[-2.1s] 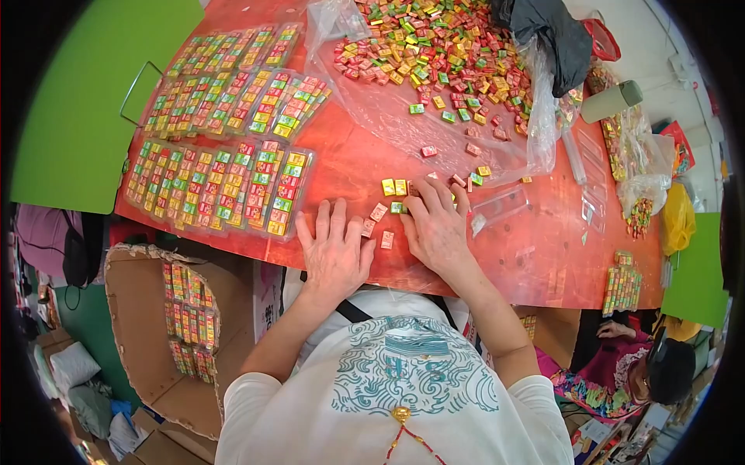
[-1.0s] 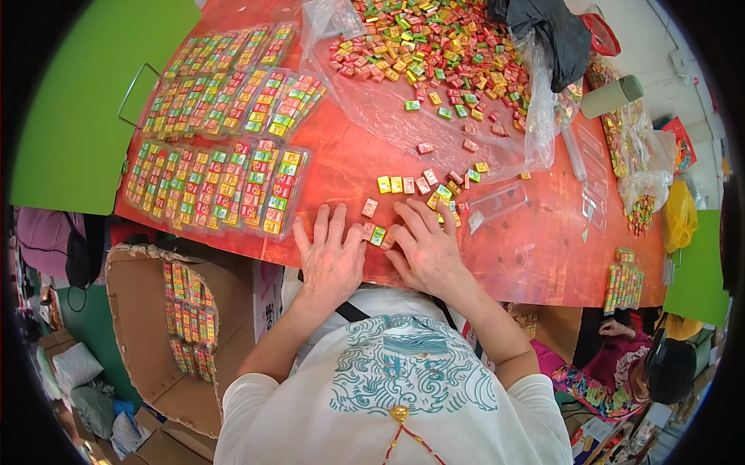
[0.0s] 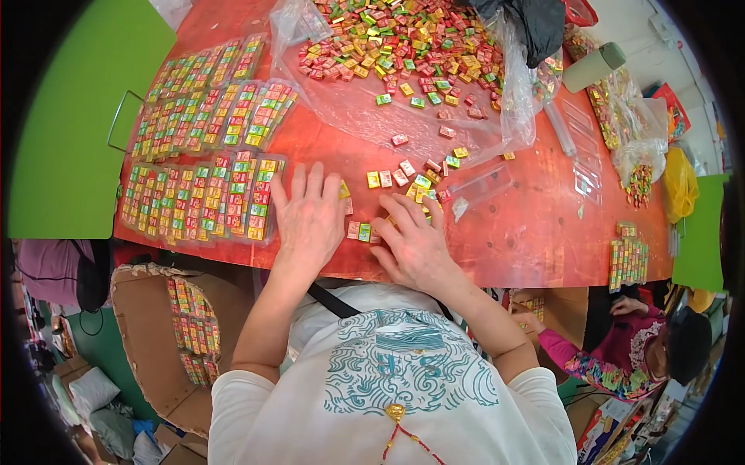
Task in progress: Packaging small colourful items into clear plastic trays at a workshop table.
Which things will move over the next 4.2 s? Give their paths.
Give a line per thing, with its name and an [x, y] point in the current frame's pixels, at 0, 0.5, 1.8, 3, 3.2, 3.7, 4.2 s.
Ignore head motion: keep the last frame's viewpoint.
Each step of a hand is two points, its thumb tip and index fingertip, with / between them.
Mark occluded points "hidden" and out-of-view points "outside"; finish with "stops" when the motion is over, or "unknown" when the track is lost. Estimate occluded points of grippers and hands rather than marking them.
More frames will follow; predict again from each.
clear plastic tray: hidden hidden hidden [427, 250] [429, 251] [392, 258] [392, 258]
yellow wrapped candy: [343, 189] [351, 229] hidden hidden [344, 225] stops
red wrapped candy: hidden hidden [409, 243] [416, 217] [416, 217] [400, 224] [400, 225]
left hand: [342, 199]/[333, 182] [345, 239]/[342, 215] [387, 246]/[387, 222] [400, 239]/[397, 212] [399, 243]/[396, 214] [358, 256]/[352, 215] [360, 254]/[362, 218]
right hand: [380, 250]/[379, 223] [397, 237]/[396, 214] [413, 252]/[418, 237] [445, 257]/[451, 241] [445, 249]/[449, 233] [414, 240]/[415, 218] [409, 240]/[407, 216]

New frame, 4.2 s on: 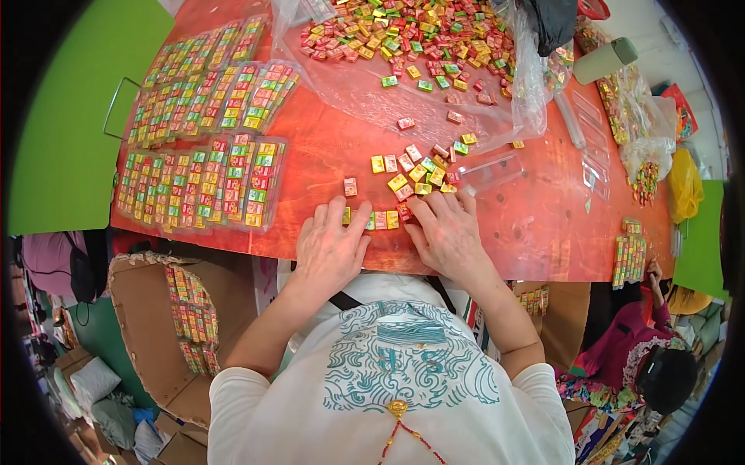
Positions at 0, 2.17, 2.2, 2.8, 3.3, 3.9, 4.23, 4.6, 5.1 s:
clear plastic tray: [390, 249] [390, 249] [390, 249] [390, 249] [426, 256] [419, 255] stops
left hand: [363, 241]/[365, 204] [369, 229]/[371, 204] [368, 228]/[371, 203] [386, 269]/[398, 243] [401, 272]/[408, 245] [390, 285]/[399, 251] [392, 284]/[396, 231] [389, 283]/[396, 229] [392, 282]/[411, 246]
right hand: [413, 228]/[411, 202] [401, 226]/[397, 204] [401, 225]/[397, 204] [425, 258]/[421, 237] [440, 263]/[435, 237] [427, 272]/[426, 247] [431, 266]/[430, 241] [444, 264]/[442, 238] [447, 257]/[449, 239]

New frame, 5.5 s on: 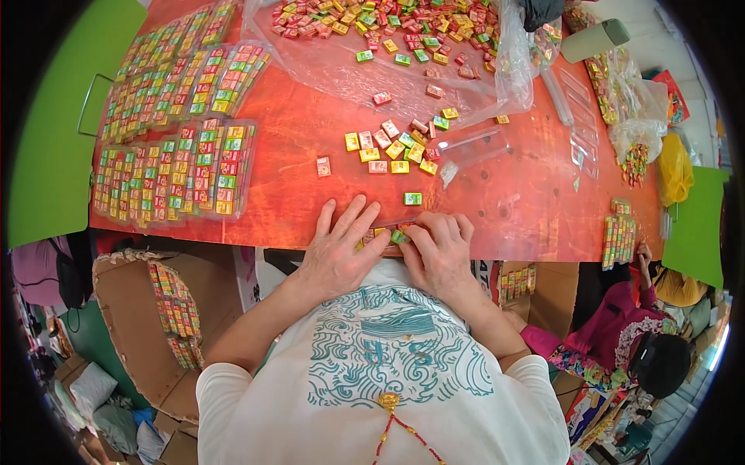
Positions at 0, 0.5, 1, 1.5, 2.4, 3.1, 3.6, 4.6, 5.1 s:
clear plastic tray: [390, 237] [393, 234] [392, 235] [396, 231] [391, 225] [385, 224] [388, 230] [225, 73] [176, 57]
left hand: [375, 256]/[384, 233] [388, 256]/[401, 227] [388, 254]/[394, 233] [389, 255]/[395, 228] [392, 254]/[402, 220] [372, 245]/[378, 212] [381, 249]/[390, 218] [235, 98]/[228, 70] [186, 60]/[176, 48]
right hand: [405, 245]/[409, 230] [425, 238]/[428, 231] [414, 230]/[421, 227] [436, 219]/[435, 214] [438, 203]/[441, 196] [421, 220]/[428, 217] stops

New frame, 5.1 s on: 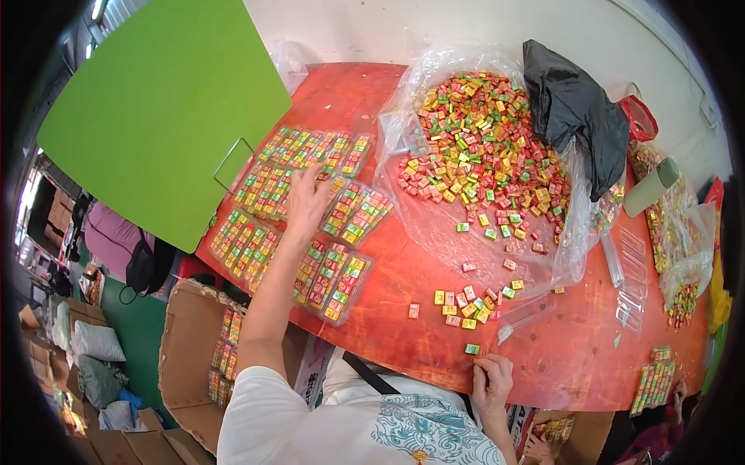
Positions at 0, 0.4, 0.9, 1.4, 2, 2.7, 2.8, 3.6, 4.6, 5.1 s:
clear plastic tray: [320, 177] [335, 157] [386, 149] [383, 176] [416, 254] [406, 245] stops
yellow wrapped candy: [439, 298] [439, 298] [439, 298] [439, 298] [439, 298] [439, 297] [439, 297] [416, 312] hidden hidden
left hand: [326, 181]/[319, 165] [340, 167]/[337, 152] [391, 155]/[385, 146] [380, 192]/[380, 171] [417, 275]/[417, 251] [443, 315]/[443, 282] [438, 318]/[441, 284] [412, 322]/[414, 300] [437, 334]/[445, 315] [444, 339]/[451, 318]
right hand: [476, 368]/[477, 362] [473, 368]/[476, 362] [473, 371]/[474, 366] [474, 368]/[475, 362] [471, 370]/[474, 364] [467, 352]/[473, 336] [461, 338]/[467, 317] [452, 319]/[458, 306] [454, 346]/[453, 335] [473, 321]/[473, 308]

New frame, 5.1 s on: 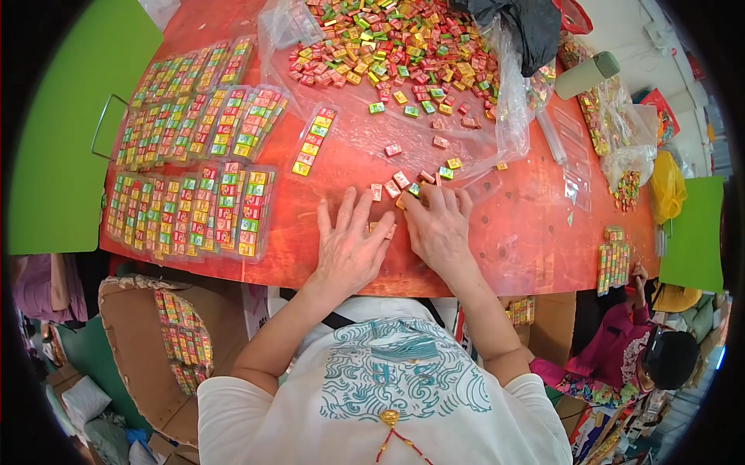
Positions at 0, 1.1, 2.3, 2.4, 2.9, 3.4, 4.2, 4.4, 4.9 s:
clear plastic tray: [475, 192] [475, 192] [475, 192] [475, 192] [475, 192] [475, 192] [483, 193] [491, 209] [415, 280]
left hand: [384, 241]/[387, 215] [386, 243]/[379, 211] [395, 234]/[392, 209] [396, 232]/[394, 208] [391, 234]/[393, 209] [388, 234]/[390, 208] [355, 259]/[352, 221] [349, 260]/[346, 217] [339, 243]/[338, 204]
right hand: [413, 213]/[409, 198] [405, 219]/[409, 211] [425, 211]/[428, 200] [425, 207]/[429, 198] [432, 213]/[433, 203] [412, 214]/[413, 201] [470, 224]/[471, 205] [476, 232]/[476, 217] [403, 294]/[398, 280]

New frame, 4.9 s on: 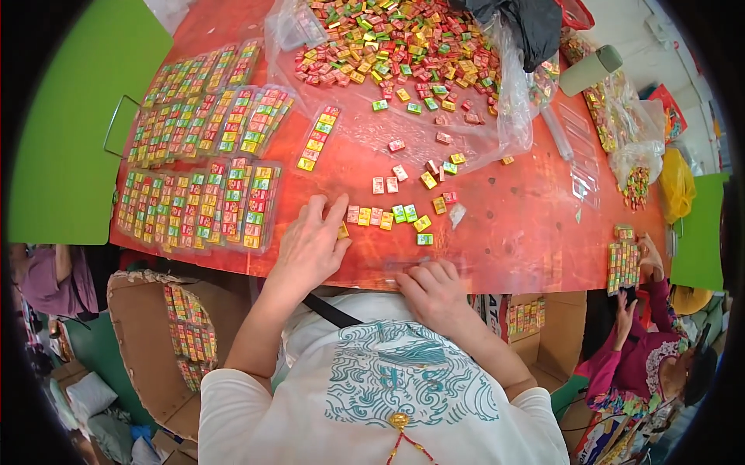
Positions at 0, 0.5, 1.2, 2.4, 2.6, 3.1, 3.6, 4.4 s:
clear plastic tray: [419, 276] [394, 263] [394, 263] [387, 266] [386, 266] [383, 268] [389, 267] [411, 256]
left hand: [344, 238]/[343, 199] [348, 229]/[348, 197] [361, 225]/[360, 214] [358, 273]/[363, 246] [358, 271]/[358, 248] [371, 277]/[369, 255] [384, 294]/[384, 250] [387, 279]/[403, 246]
right hand: [408, 290]/[402, 276] [398, 241]/[404, 207] [396, 230]/[394, 211] [405, 280]/[400, 255] [395, 281]/[390, 254] [387, 280]/[385, 263] [398, 274]/[398, 261] outside

